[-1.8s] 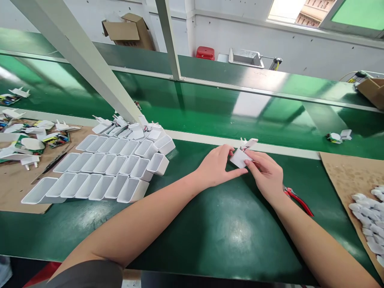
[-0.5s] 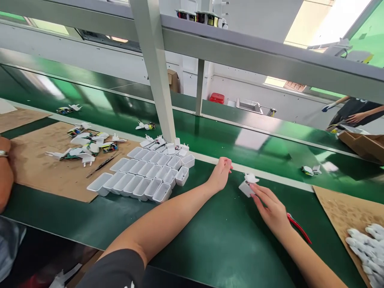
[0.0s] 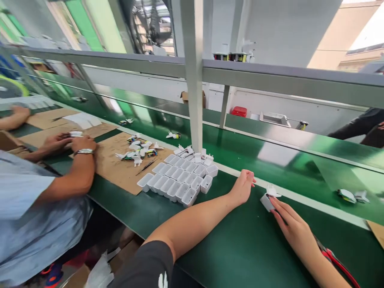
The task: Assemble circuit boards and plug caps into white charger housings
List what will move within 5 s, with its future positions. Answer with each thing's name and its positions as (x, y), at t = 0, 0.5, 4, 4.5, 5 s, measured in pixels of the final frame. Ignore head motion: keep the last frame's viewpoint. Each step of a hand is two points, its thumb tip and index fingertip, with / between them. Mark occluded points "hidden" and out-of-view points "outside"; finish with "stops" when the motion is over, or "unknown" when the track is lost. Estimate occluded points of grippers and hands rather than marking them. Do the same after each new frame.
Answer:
white charger housing with plug cap: (269, 201) (266, 167) (219, 143) stops
green circuit board with wired plug cap: (349, 196) hidden hidden hidden (284, 216)
right hand: (275, 213)/(270, 199) (261, 172)/(264, 163) unknown

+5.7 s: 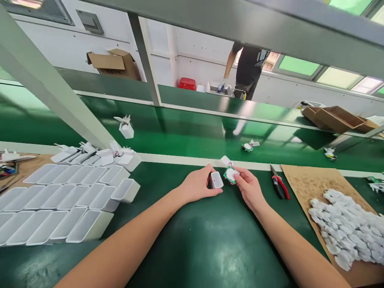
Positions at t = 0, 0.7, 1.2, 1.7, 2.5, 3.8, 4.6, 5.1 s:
white charger housing: (217, 180) (217, 186) (219, 187) stops
green circuit board with wired plug cap: (230, 174) (225, 181) (223, 184) stops
left hand: (221, 192)/(214, 179) (221, 194)/(221, 180) (223, 198)/(221, 184) (223, 197)/(221, 182) (223, 199)/(223, 184) (219, 199)/(221, 184) (224, 201)/(222, 185) (222, 202)/(223, 184)
right hand: (235, 175)/(232, 168) (231, 192)/(232, 179) (227, 194)/(229, 182) (226, 195)/(226, 182) (226, 196)/(226, 186) stops

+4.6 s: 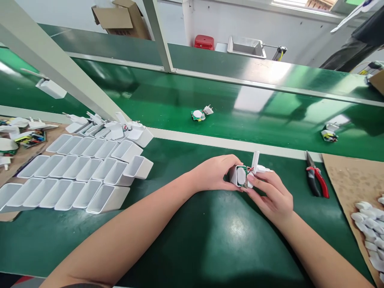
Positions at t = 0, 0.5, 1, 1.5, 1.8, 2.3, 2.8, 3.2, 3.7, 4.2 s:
green circuit board with wired plug cap: (244, 175) (243, 175) (242, 175) (241, 174) (241, 174) (241, 175) (245, 180) stops
right hand: (247, 187)/(251, 178) (247, 187)/(249, 179) (245, 186)/(246, 175) (245, 186)/(241, 177) (246, 186)/(241, 181) (246, 188)/(238, 183) (248, 185)/(265, 171) (249, 186)/(258, 170) (248, 184)/(258, 164) (247, 188)/(259, 172)

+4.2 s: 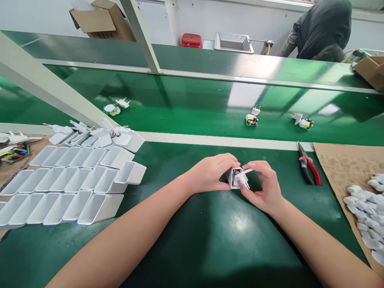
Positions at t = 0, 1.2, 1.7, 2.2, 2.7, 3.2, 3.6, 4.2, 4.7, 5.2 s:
white charger housing: (235, 178) (233, 162) (242, 157) (247, 152) (239, 154) (239, 156) (238, 157) (239, 157) (253, 127) (251, 119)
green circuit board with wired plug cap: (241, 178) (232, 153) (242, 148) (255, 142) (239, 145) (241, 148) (239, 149) (241, 149) (252, 117) (254, 109)
left hand: (234, 186)/(239, 172) (235, 176)/(231, 160) (236, 173)/(238, 155) (235, 170)/(233, 151) (226, 152)/(224, 144) (224, 148)/(222, 144) (224, 146)/(222, 144) (224, 147)/(222, 146) (226, 151)/(224, 151) (227, 160)/(227, 156)
right hand: (242, 183)/(250, 166) (236, 172)/(233, 160) (251, 158)/(248, 152) (256, 163)/(260, 151) (245, 167)/(239, 155) (250, 166)/(246, 157) (246, 165)/(240, 159) (246, 165)/(239, 157) (255, 130)/(253, 127) (252, 128)/(258, 113)

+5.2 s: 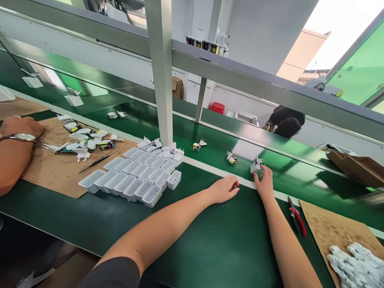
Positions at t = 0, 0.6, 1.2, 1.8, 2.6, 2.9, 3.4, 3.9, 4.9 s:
white charger housing: (255, 168) (218, 154) stops
green circuit board with wired plug cap: (258, 162) (222, 147) stops
white charger housing: (174, 179) hidden hidden hidden (230, 177) (231, 177) (231, 177) (231, 177) (226, 170)
left hand: (238, 190)/(238, 187) (200, 178)/(197, 171) (184, 184)/(192, 178) (227, 180)/(232, 177) (234, 182)/(237, 180) (236, 180)/(236, 182) (234, 180)/(233, 181) (234, 180)/(233, 181) (230, 170)/(231, 172)
right hand: (256, 174)/(261, 165) (256, 172)/(260, 165) (257, 173)/(261, 167) (256, 174)/(258, 171) (249, 174)/(249, 172) (249, 175)/(250, 172) (250, 176)/(251, 173) (252, 174)/(251, 175) (250, 175)/(251, 171)

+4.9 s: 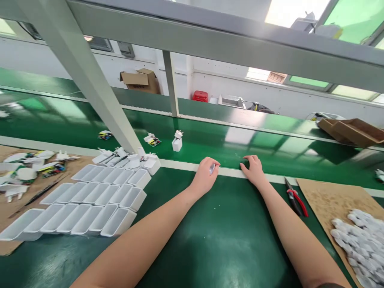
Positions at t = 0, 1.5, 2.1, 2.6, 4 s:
left hand: (217, 166)/(220, 168) (223, 172)/(224, 173) stops
right hand: (243, 164)/(244, 159) (239, 165)/(240, 169) (240, 166)/(240, 165) (238, 166)/(236, 160) (239, 166)/(238, 158)

